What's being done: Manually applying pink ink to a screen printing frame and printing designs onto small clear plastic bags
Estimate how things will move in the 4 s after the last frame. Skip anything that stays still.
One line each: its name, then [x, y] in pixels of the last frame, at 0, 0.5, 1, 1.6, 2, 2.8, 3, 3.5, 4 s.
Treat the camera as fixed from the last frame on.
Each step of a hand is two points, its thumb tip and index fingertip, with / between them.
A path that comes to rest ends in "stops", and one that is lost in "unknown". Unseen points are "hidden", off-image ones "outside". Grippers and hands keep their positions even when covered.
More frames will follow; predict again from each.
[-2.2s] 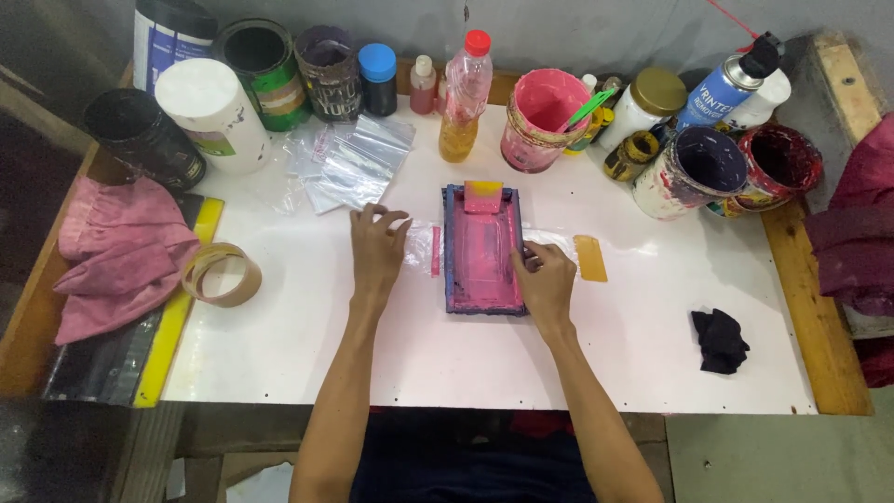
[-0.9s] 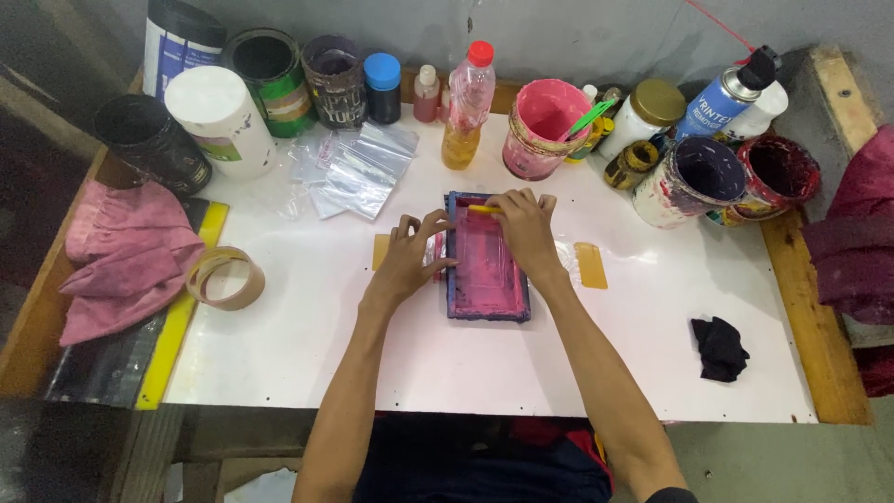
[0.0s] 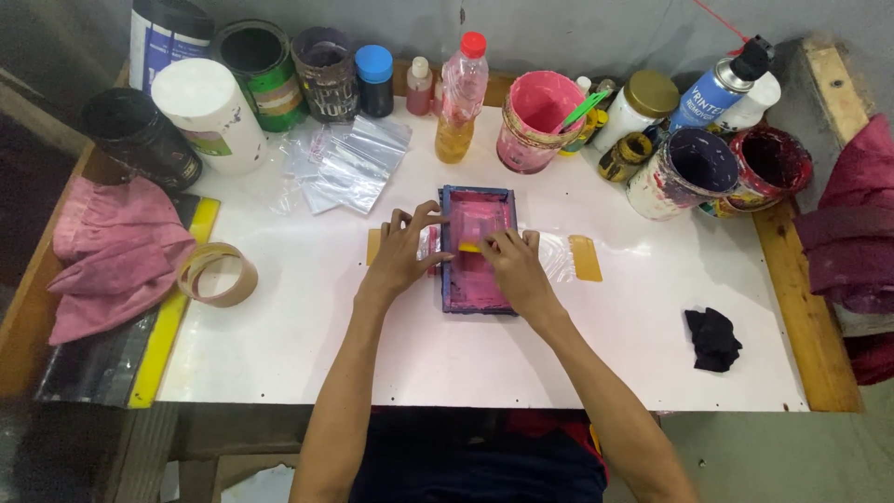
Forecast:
small yellow squeegee: [478, 247] [479, 275] [488, 239] [481, 225] [482, 250] [493, 229] [487, 207] [478, 200] [477, 198]
right hand: [493, 252]/[478, 248] [498, 280]/[483, 278] [507, 242]/[493, 236] [491, 223]/[479, 222] [495, 254]/[483, 251] [511, 235]/[497, 225] [500, 203]/[489, 201] [487, 188]/[476, 185] [515, 231]/[519, 223]

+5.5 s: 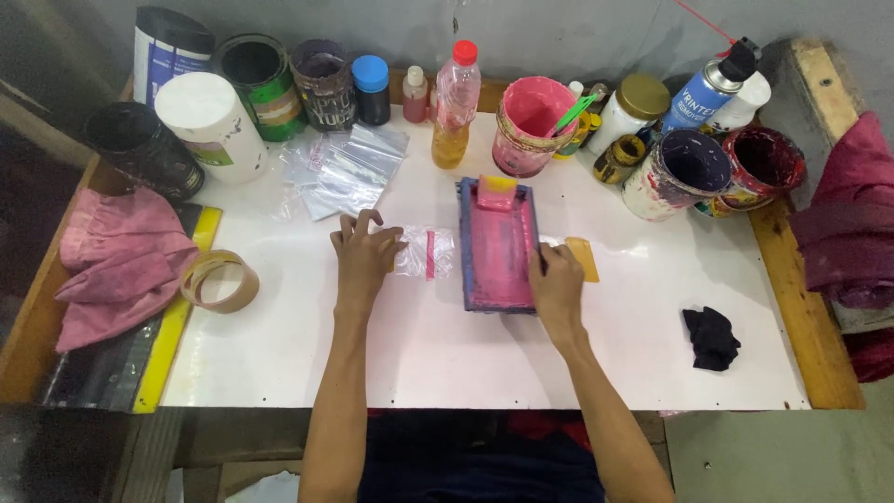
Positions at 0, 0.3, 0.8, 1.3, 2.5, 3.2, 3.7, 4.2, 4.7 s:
blue screen printing frame with pink ink: [499, 247] [541, 253] [547, 260] [539, 260] [476, 254] stops
small yellow squeegee: [497, 191] [540, 199] [545, 205] [536, 206] [474, 202] [474, 202] [473, 202] [474, 225] [478, 233]
left hand: [402, 242]/[401, 235] [403, 242]/[401, 235] [403, 241]/[400, 234] [404, 241]/[399, 234] [444, 256]/[446, 234] [444, 256]/[448, 230] [447, 261]/[447, 236] stops
right hand: [532, 252]/[535, 248] [575, 260]/[576, 256] [583, 265]/[586, 259] [572, 264]/[576, 258] [508, 256]/[511, 251] [507, 230]/[517, 224] [477, 197]/[472, 186] [477, 226]/[475, 223] [485, 235]/[484, 235]

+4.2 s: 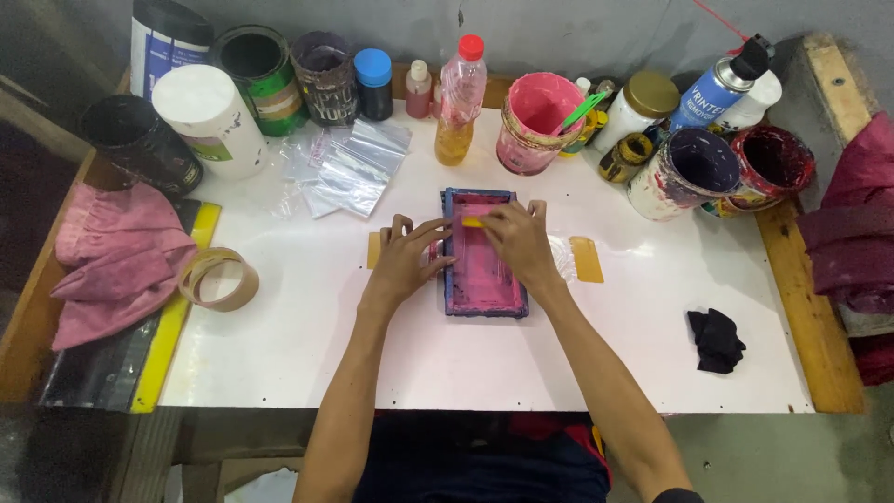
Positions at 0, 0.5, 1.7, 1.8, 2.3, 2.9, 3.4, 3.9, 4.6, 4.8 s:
small yellow squeegee: [479, 225] [484, 233] [483, 256] [481, 263] [486, 210] [479, 251] [484, 274] [486, 208] [485, 199] [485, 200]
right hand: [482, 226]/[480, 223] [491, 235]/[490, 235] [492, 256]/[483, 260] [495, 266]/[484, 268] [496, 208]/[489, 208] [493, 251]/[481, 251] [501, 280]/[485, 280] [496, 201]/[483, 199] [498, 194]/[492, 179] [524, 222]/[523, 214]

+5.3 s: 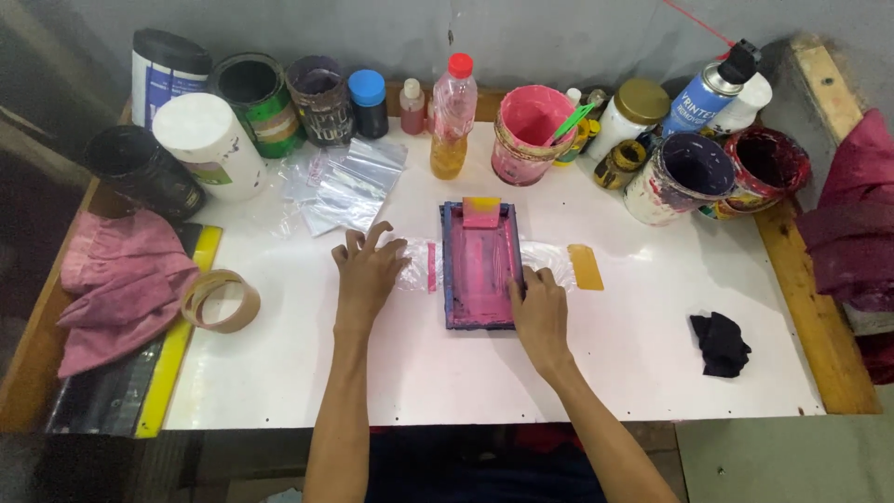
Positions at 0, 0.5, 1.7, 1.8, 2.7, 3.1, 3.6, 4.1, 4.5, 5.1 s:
blue screen printing frame with pink ink: [482, 267] [482, 266] [569, 263] [574, 262] [535, 271] stops
small yellow squeegee: [481, 211] [481, 211] [576, 210] [581, 207] [534, 216] stops
left hand: [403, 259]/[403, 248] [404, 261]/[403, 246] [404, 259]/[402, 247] [402, 258]/[399, 246] [499, 284]/[501, 261] [501, 284]/[501, 258] [505, 283]/[503, 249] [503, 281]/[497, 251] [504, 286]/[500, 254] [502, 285]/[504, 262]
right hand: [512, 279]/[521, 271] [514, 276]/[517, 272] [606, 283]/[611, 278] [613, 281]/[617, 276] [569, 282]/[574, 276] [571, 279]/[575, 275] [570, 281]/[571, 270] [566, 280]/[569, 278] [574, 284]/[577, 277] [578, 265]/[584, 260]

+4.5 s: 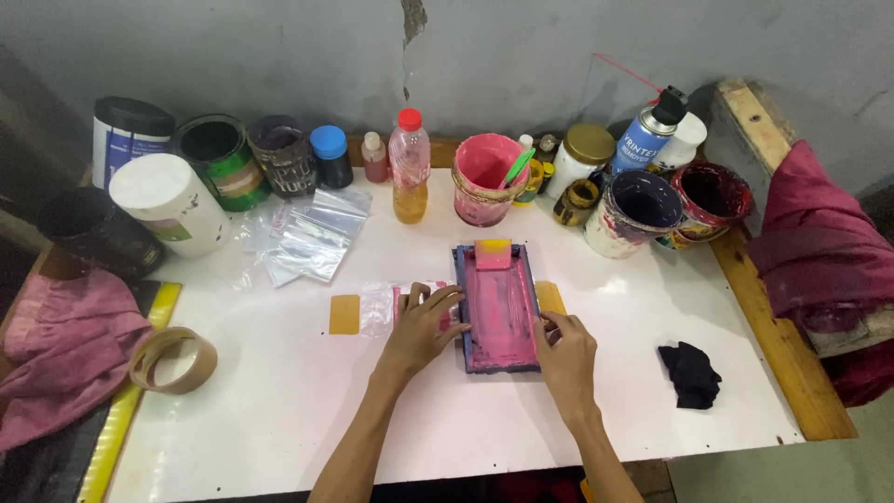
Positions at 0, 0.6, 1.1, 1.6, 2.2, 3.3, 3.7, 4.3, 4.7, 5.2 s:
small yellow squeegee: [493, 253] [493, 253] [492, 252] [495, 268] [495, 278] [493, 263] [494, 279] [496, 314] [499, 331] [500, 267]
right hand: [537, 321]/[540, 313] [538, 302]/[545, 296] [501, 246]/[492, 238] [502, 265]/[495, 261] [507, 278]/[494, 276] [506, 260]/[497, 260] [512, 279]/[498, 276] [520, 318]/[503, 314] [528, 337]/[504, 329] [517, 265]/[503, 261]

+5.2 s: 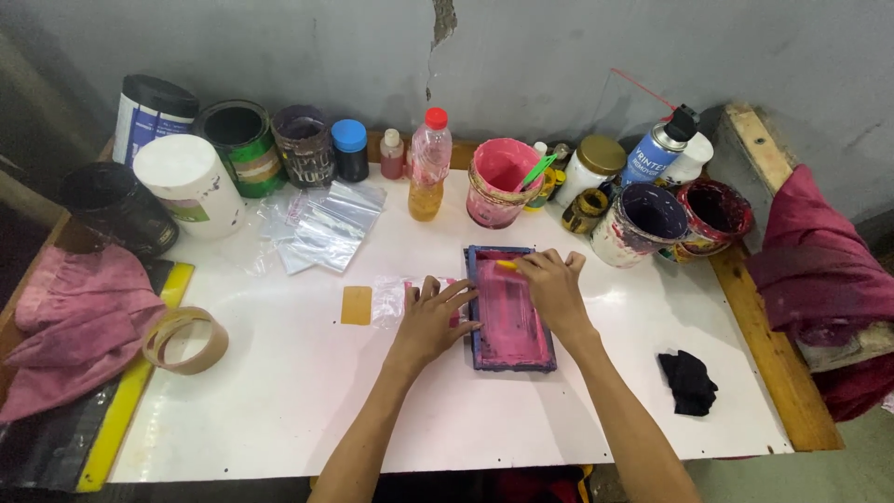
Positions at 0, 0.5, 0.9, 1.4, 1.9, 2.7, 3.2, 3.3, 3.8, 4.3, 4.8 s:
small yellow squeegee: [511, 268] [504, 284] [504, 315] [510, 296] [503, 275] [509, 315] [509, 261] stops
left hand: [476, 325]/[479, 294] [476, 324]/[479, 294] [475, 325]/[479, 294] [476, 325]/[479, 295] [476, 323]/[480, 294] [475, 325]/[479, 294] [477, 324]/[479, 295] [476, 324]/[480, 294] [477, 326]/[479, 294] [475, 325]/[479, 295] [379, 287]/[382, 279]
right hand: [527, 268]/[514, 264] [519, 287]/[506, 285] [523, 322]/[509, 318] [533, 297]/[515, 295] [521, 274]/[507, 272] [534, 316]/[512, 311] [525, 260]/[507, 254] [525, 258]/[506, 250] [522, 257]/[506, 249] [547, 268]/[538, 253] [542, 334]/[548, 322]

